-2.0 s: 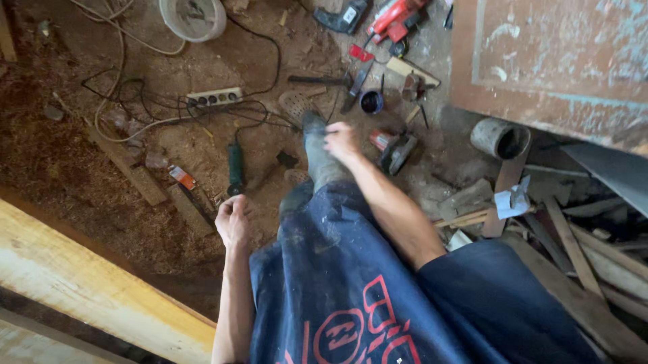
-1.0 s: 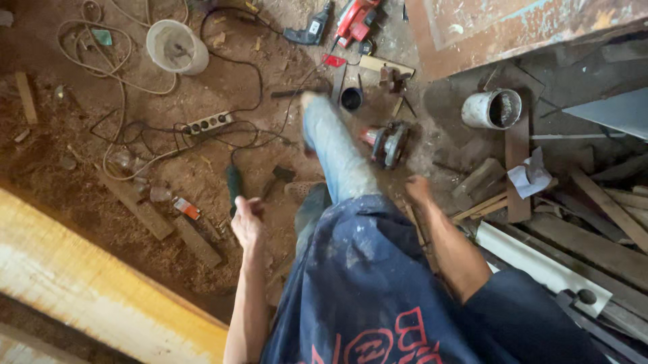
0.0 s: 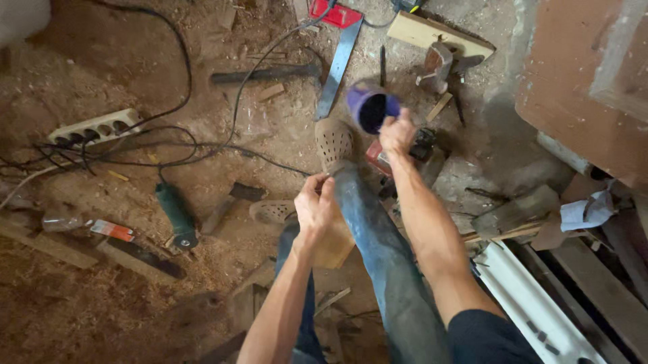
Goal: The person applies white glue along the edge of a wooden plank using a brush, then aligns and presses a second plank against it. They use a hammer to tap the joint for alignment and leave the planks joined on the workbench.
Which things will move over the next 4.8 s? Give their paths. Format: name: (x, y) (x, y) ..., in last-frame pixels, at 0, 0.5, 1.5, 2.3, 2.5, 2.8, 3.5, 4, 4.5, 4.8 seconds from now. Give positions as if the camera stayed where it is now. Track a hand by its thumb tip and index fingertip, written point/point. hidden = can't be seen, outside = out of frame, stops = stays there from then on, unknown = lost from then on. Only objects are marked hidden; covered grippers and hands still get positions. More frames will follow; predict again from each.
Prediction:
purple cup: (372, 108) (400, 124) stops
black pen: (383, 66) (367, 77) outside outside outside outside outside outside outside outside
left hand: (330, 180)/(325, 176) (318, 152)/(317, 154) outside outside outside outside outside outside outside outside
right hand: (394, 118)/(399, 115) (358, 93)/(363, 87) outside outside outside outside outside outside outside outside

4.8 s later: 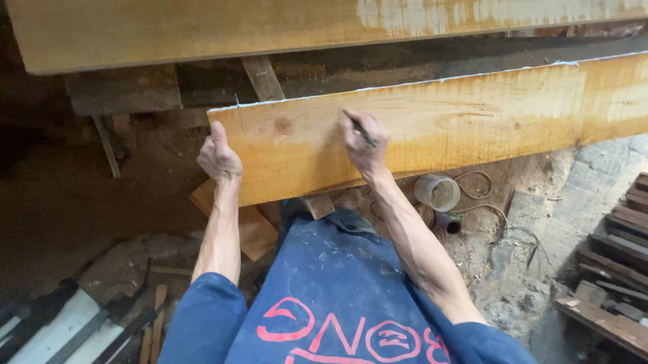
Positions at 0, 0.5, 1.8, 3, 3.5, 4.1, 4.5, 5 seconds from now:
black pen: (359, 127) (500, 198) outside (631, 98) (631, 82) outside outside outside
yellow plank with glued edge: (435, 123) (478, 117) (478, 117) (521, 133) (527, 125) (596, 118) (640, 149) outside
left hand: (214, 124)/(228, 138) (218, 139)/(200, 153) (607, 83)/(600, 82) (590, 66)/(580, 74) (594, 74)/(579, 87) outside outside outside
right hand: (352, 119)/(352, 114) (489, 175)/(486, 174) outside (615, 92)/(619, 81) (621, 82)/(623, 77) outside outside outside

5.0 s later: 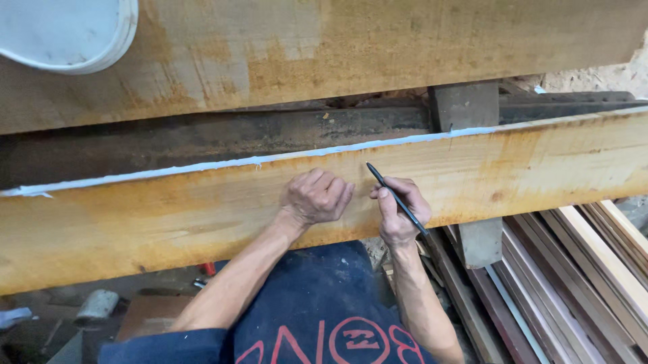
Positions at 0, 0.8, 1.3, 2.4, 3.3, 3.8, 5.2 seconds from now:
black pen: (397, 199) (352, 179) (333, 191) (214, 189) hidden hidden hidden
yellow plank with glued edge: (294, 200) (294, 203) (281, 187) (138, 212) stops
round white plastic lid: (61, 25) (61, 25) (61, 25) (61, 25) outside outside (233, 331)
left hand: (351, 184)/(334, 194) (266, 202)/(254, 215) (256, 192)/(247, 201) (137, 255)/(141, 258) (171, 246)/(190, 242) (171, 287)/(185, 272) (266, 302)/(269, 290)
right hand: (383, 188)/(385, 181) (341, 174)/(341, 165) (324, 182)/(325, 177) (213, 194)/(190, 179) outside (78, 109)/(71, 102) (238, 305)/(222, 294)

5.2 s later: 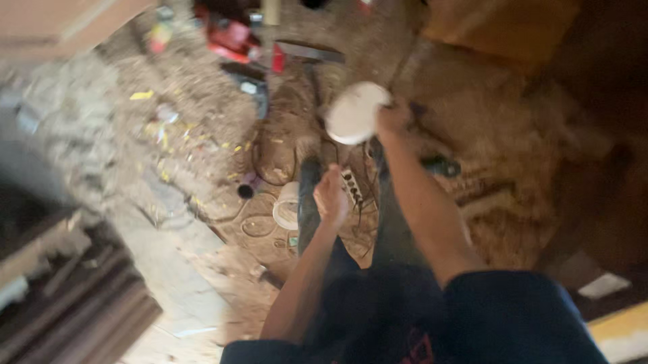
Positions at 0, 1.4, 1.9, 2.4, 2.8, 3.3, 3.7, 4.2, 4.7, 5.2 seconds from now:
round white plastic lid: (357, 112) outside stops
hatchet with wooden handle: (622, 261) (622, 261) (416, 93) (458, 84) outside hidden outside outside stops
left hand: (334, 167)/(339, 178) (348, 151)/(347, 142) (369, 135)/(370, 132) (346, 158)/(343, 152) (392, 82)/(396, 96) outside outside outside outside outside
right hand: (351, 107)/(379, 100) (427, 135)/(437, 121) (396, 132)/(401, 126) (398, 116)/(411, 110) (449, 140)/(459, 141) outside outside (609, 311)/(580, 307) outside outside

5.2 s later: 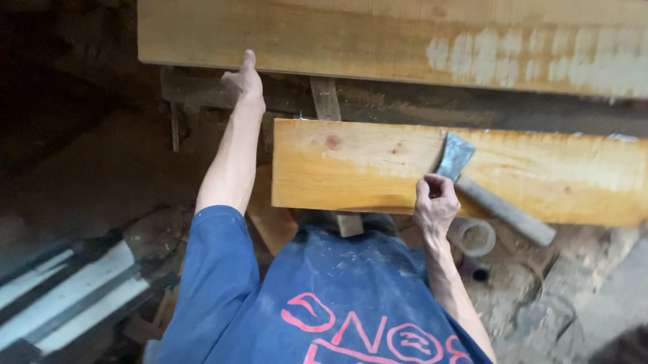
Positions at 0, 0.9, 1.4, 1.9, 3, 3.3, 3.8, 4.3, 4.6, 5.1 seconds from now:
yellow plank with glued edge: (486, 174) (486, 174) (486, 174) (484, 171) (501, 157) (554, 160) (529, 152) (529, 152) (529, 152) (423, 137)
wide pale wooden plank: (425, 42) (406, 66) (453, 48) (453, 48) (453, 48) (453, 48) (453, 48) (453, 48) (589, 102) (522, 65)
hatchet with wooden handle: (486, 195) (486, 195) (486, 195) (486, 195) (486, 195) (541, 172) (547, 223) (615, 257) (594, 262) (580, 249)
left hand: (249, 49)/(240, 70) (213, 70)/(215, 74) (281, 128)/(285, 143) (356, 139)/(328, 134) (351, 139)/(341, 134) (348, 138)/(328, 126) (464, 149)/(464, 136) (605, 120)/(614, 98) (587, 129)/(613, 72) (575, 101)/(590, 91)
right hand: (423, 180)/(428, 178) (395, 218)/(386, 212) (433, 207)/(430, 196) (473, 187)/(469, 179) (467, 179)/(466, 187) (502, 186)/(529, 176) (509, 221)/(515, 216) (591, 235)/(582, 234) (573, 238)/(578, 239) (581, 223)/(571, 225)

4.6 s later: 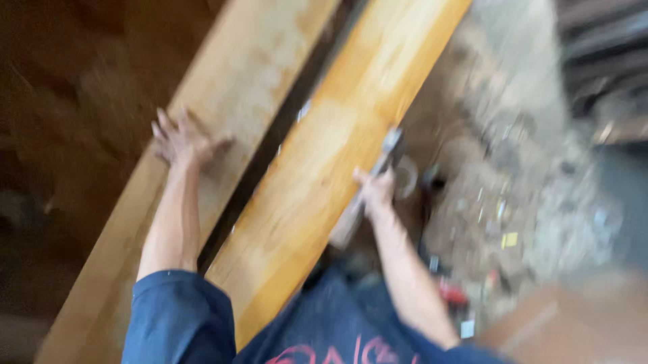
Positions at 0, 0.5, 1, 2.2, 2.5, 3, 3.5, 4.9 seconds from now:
yellow plank with glued edge: (339, 142) (276, 214) (279, 198) (309, 125) (327, 118) (328, 111) (324, 106) (172, 290)
wide pale wooden plank: (218, 116) (133, 207) (126, 242) (126, 242) (218, 91) (233, 86) (239, 83) (95, 272)
hatchet with wooden handle: (369, 187) (351, 189) (347, 175) (345, 160) (354, 175) (356, 172) (353, 163) (171, 309)
left hand: (230, 139)/(179, 108) (200, 144)/(195, 128) (230, 157)/(211, 135) (227, 140)/(211, 130) (198, 90)/(161, 80) (202, 85)/(172, 86) (205, 86)/(176, 86) outside
right hand: (354, 172)/(368, 156) (341, 158)/(346, 162) (340, 147)/(344, 149) (332, 148)/(336, 150) (345, 158)/(347, 157) (347, 152)/(349, 151) (345, 146)/(347, 154) (190, 304)/(191, 285)

